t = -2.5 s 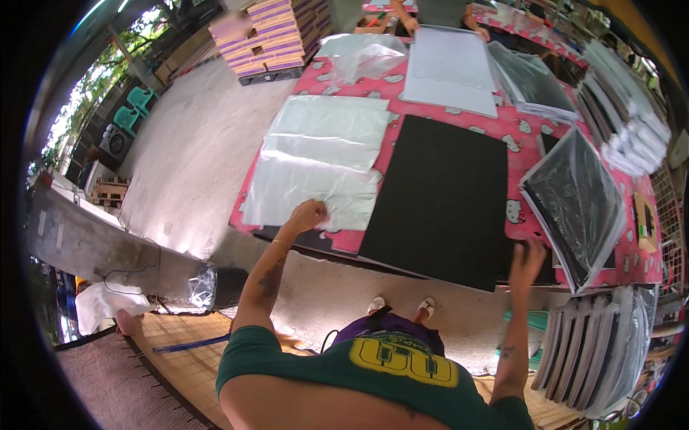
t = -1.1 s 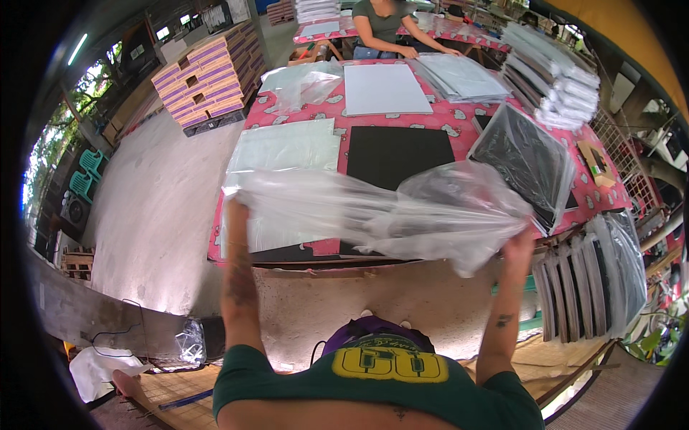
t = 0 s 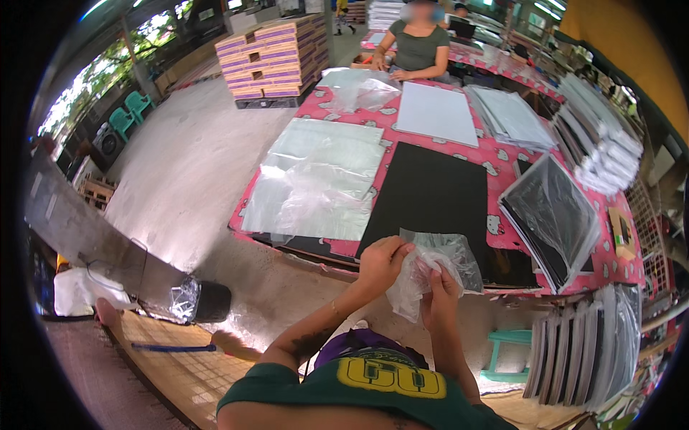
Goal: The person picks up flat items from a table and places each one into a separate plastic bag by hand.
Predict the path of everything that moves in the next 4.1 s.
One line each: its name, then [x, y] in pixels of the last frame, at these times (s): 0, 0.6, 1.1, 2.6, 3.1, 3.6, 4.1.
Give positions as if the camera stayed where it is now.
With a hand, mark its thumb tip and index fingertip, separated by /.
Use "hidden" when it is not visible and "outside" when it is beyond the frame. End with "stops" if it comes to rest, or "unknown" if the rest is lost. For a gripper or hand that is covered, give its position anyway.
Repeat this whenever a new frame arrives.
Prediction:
black and white board: [431, 204] [431, 204] [431, 204] [431, 204] [431, 204] [431, 204] [436, 217]
clear plastic bag: [431, 271] [404, 257] [399, 288] [420, 276] [405, 290] [401, 292] [412, 283]
left hand: [412, 249]/[407, 248] [360, 217]/[359, 213] [410, 264]/[434, 236] [340, 207]/[342, 216] [334, 247]/[346, 247] [330, 260]/[342, 255] [355, 262]/[356, 247]
right hand: [438, 268]/[430, 259] [464, 282]/[455, 271] [441, 291]/[439, 282] [495, 325]/[481, 306] [478, 321]/[467, 319] [470, 326]/[468, 318] [473, 302]/[484, 287]

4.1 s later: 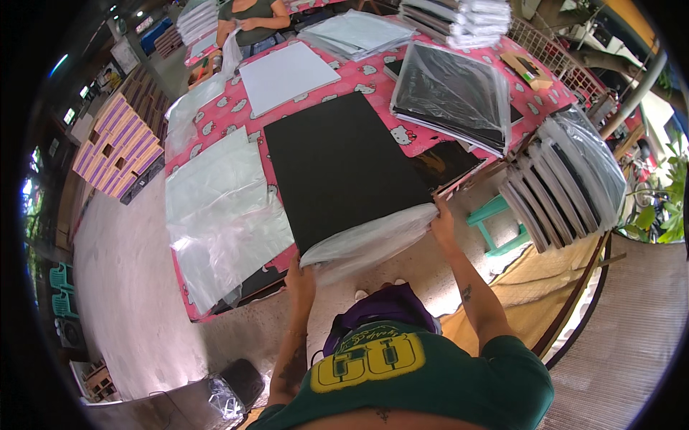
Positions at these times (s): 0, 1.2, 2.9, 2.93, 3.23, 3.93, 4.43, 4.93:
black and white board: [342, 172] [341, 200] [384, 64] [402, 60] [457, 81] [454, 89] [454, 96] [454, 96]
clear plastic bag: [368, 242] [340, 211] [384, 64] [402, 60] [457, 81] [454, 89] [454, 96] [454, 96]
clear plastic bag: hidden hidden hidden hidden hidden [236, 202] [246, 230] [294, 233]
left hand: [306, 264]/[296, 249] [210, 231]/[199, 201] [314, 123]/[316, 126] [324, 117]/[326, 122] [387, 93]/[389, 99] [353, 133]/[349, 127] [251, 208]/[249, 216] [250, 206]/[234, 199]
right hand: [434, 216]/[433, 196] [500, 142]/[471, 108] [444, 125]/[442, 123] [454, 122]/[452, 122] [494, 121]/[504, 125] [446, 133]/[448, 116] [289, 220]/[288, 213] [342, 209]/[342, 202]

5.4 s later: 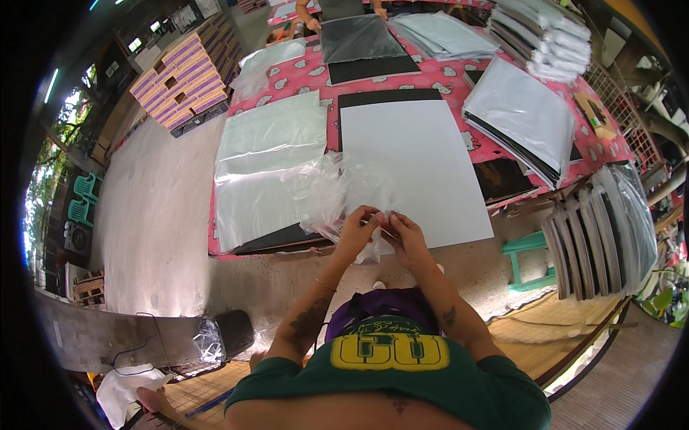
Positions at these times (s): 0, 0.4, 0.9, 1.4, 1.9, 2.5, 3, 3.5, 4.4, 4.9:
clear plastic bag: [342, 199] [354, 211] [351, 213] [373, 217] [386, 220] [376, 233] [403, 265] [443, 167] [437, 238] [483, 246]
left hand: [383, 219]/[378, 211] [385, 224]/[382, 223] [404, 237]/[403, 217] [427, 243]/[421, 232] [395, 217]/[388, 218] [380, 217]/[374, 217] [396, 212]/[384, 168] [360, 201]/[340, 191] [308, 204]/[334, 198] [385, 304]/[392, 298]
right hand: [398, 213]/[391, 212] [408, 226]/[402, 223] [432, 209]/[422, 198] [434, 251]/[428, 243] [461, 238]/[461, 227] [448, 232]/[438, 229] [453, 249]/[447, 239] [518, 184]/[526, 183] [530, 234]/[507, 234] [548, 206]/[533, 191]

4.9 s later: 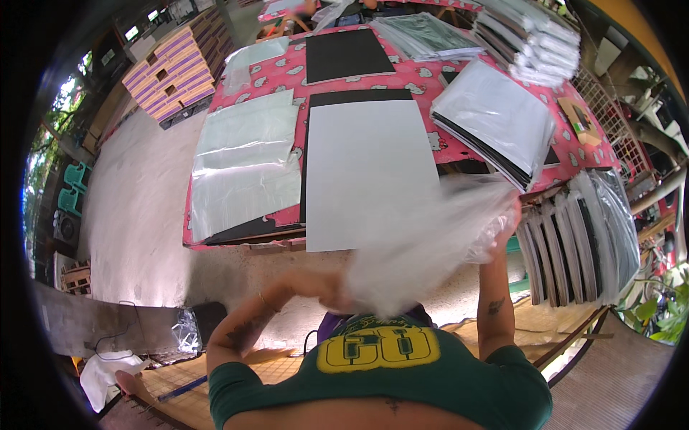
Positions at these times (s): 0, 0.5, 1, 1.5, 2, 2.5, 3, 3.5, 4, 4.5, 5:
black and white board: [370, 170] [370, 170] [370, 170] [384, 175] [373, 103] [363, 61] [437, 75] [497, 122] stops
clear plastic bag: [431, 245] [340, 253] [384, 260] [381, 251] [372, 59] [362, 60] [438, 74] [496, 122] stops
clear plastic bag: hidden hidden hidden hidden hidden hidden hidden hidden [248, 168] [234, 170] [347, 164]
left hand: [334, 296]/[343, 291] [252, 206]/[284, 206] [271, 248]/[283, 239] [310, 258]/[308, 245] [215, 100]/[223, 77] [275, 129]/[280, 125] [371, 95]/[372, 96] [392, 119]/[392, 119] [260, 194]/[255, 194] [250, 169]/[251, 166] [106, 191]/[108, 190]
right hand: [511, 208]/[496, 193] [463, 253]/[453, 243] [479, 259]/[454, 246] [454, 245]/[457, 233] [541, 103]/[534, 85] [442, 122]/[438, 121] [487, 126]/[488, 127] [530, 160]/[533, 165] [352, 165]/[352, 159] [256, 177]/[254, 180] [449, 146]/[431, 141]

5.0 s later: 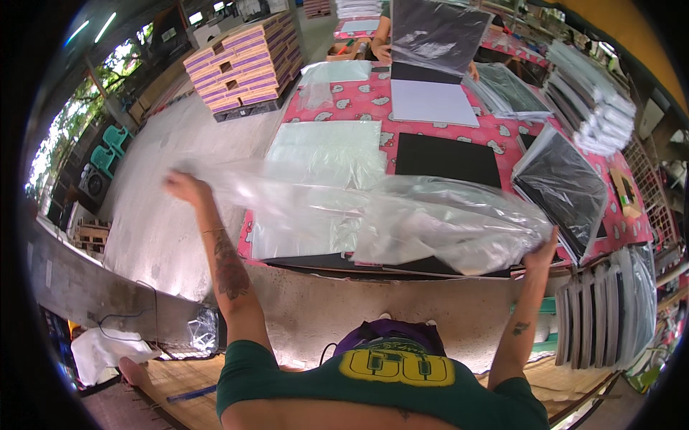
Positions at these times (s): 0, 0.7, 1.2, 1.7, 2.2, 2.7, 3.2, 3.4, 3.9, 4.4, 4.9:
clear plastic bag: [447, 224] [455, 248] [483, 241] [455, 242] [482, 233] [449, 252] [458, 263] [461, 262] [459, 265] [437, 256] [477, 273]
clear plastic bag: [274, 193] [362, 224] [333, 207] stops
clear plastic bag: hidden hidden hidden [392, 208] [208, 176] [391, 180] stops
left hand: [150, 187]/[153, 186] [302, 200]/[309, 201] [404, 216]/[400, 205] [368, 202]/[370, 201] [298, 172]/[292, 163] [442, 260]/[440, 256] [407, 245]/[407, 248] [398, 240]/[400, 213] [393, 245]/[390, 231] [371, 238]/[379, 246] [380, 292]/[382, 290]
right hand: [530, 216]/[515, 209] [549, 249]/[532, 242] [490, 244]/[494, 223] [521, 243]/[511, 236] [560, 249]/[559, 243] [461, 258]/[461, 247] [515, 261]/[506, 237] [535, 279]/[527, 264] [530, 281]/[533, 268] [537, 278]/[522, 274] [548, 238]/[533, 235]

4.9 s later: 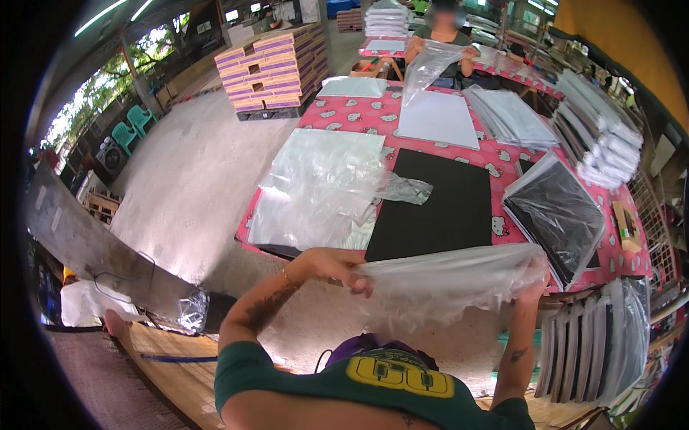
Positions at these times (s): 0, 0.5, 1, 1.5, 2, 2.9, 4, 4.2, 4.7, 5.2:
black and white board: [433, 210] [433, 210] [444, 219] [443, 222] [441, 228] [464, 126] [570, 207] [568, 209] [560, 216] [560, 216]
clear plastic bag: [452, 282] [414, 282] [428, 289] [432, 283] [439, 226] [467, 124] [571, 206] [568, 208] [560, 216] [560, 216]
clear plastic bag: [368, 188] [368, 188] [368, 188] [368, 188] [368, 188] [368, 188] [368, 188] [368, 188] [403, 222] [410, 227]
left hand: [352, 272]/[357, 274] [328, 249]/[342, 255] [364, 269]/[361, 252] [367, 264]/[365, 257] [341, 157]/[354, 146] [379, 167]/[375, 154] [507, 200]/[504, 202] [468, 200]/[467, 202] [395, 243]/[392, 232] [418, 207]/[408, 215]
right hand: [531, 260]/[517, 256] [519, 303]/[508, 298] [485, 306]/[495, 288] [495, 306]/[499, 293] [581, 277]/[574, 243] [504, 204]/[504, 196] [549, 261]/[562, 249] [550, 262]/[563, 249] [442, 209]/[435, 210] [456, 251]/[454, 250]

